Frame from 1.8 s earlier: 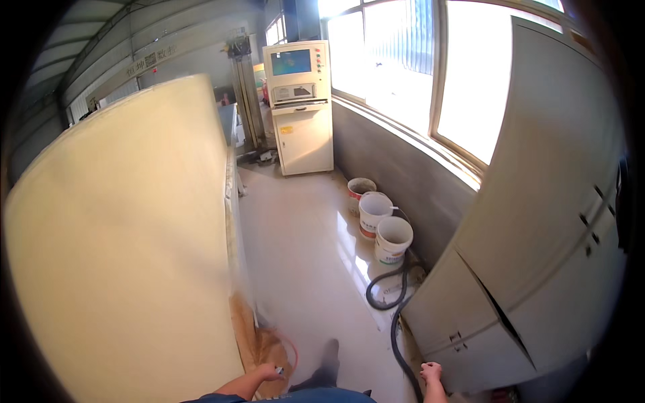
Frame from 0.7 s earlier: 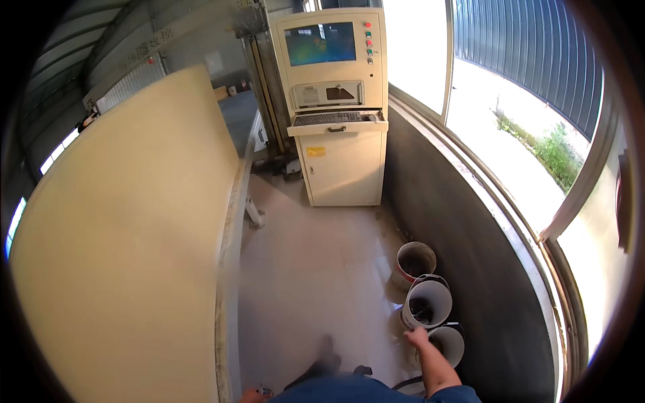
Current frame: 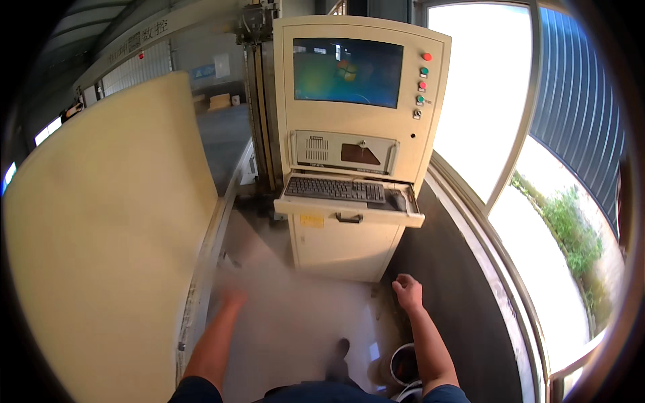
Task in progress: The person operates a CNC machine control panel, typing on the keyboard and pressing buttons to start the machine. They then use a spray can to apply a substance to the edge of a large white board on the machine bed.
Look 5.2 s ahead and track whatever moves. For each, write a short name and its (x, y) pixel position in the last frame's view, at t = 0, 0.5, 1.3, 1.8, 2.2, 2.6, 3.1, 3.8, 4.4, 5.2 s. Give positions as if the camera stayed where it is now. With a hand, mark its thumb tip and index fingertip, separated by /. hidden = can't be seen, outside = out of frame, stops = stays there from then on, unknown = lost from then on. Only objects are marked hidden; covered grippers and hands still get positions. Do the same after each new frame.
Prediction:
small gray handheld device: (229, 316) (283, 196) (285, 193) (286, 192) (286, 193) (285, 193) (286, 193) (286, 193) (288, 192) (282, 192)
left hand: (251, 287)/(236, 275) (290, 202)/(275, 193) (291, 196)/(275, 189) (292, 196)/(277, 190) (292, 196)/(277, 189) (291, 196)/(276, 188) (292, 198)/(277, 189) (291, 197)/(276, 189) (293, 195)/(279, 187) (287, 196)/(272, 189)
right hand: (395, 283)/(400, 277) (390, 208)/(399, 196) (396, 214)/(397, 203) (396, 213)/(398, 203) (396, 213)/(398, 203) (395, 214)/(398, 201) (396, 214)/(399, 202) (396, 214)/(398, 201) (395, 213)/(403, 199) (391, 210)/(401, 199)

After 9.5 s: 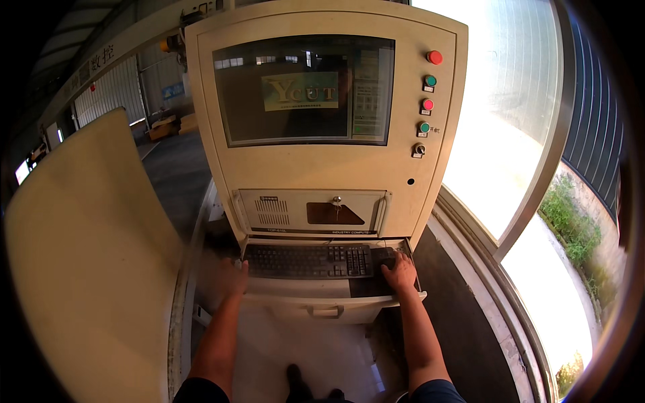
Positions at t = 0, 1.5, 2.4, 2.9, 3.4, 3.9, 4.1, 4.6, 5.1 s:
right hand: (384, 267)/(396, 252) (396, 222)/(414, 202) (396, 252)/(403, 238) (391, 266)/(391, 254) (391, 265)/(392, 256) (388, 269)/(390, 260) stops

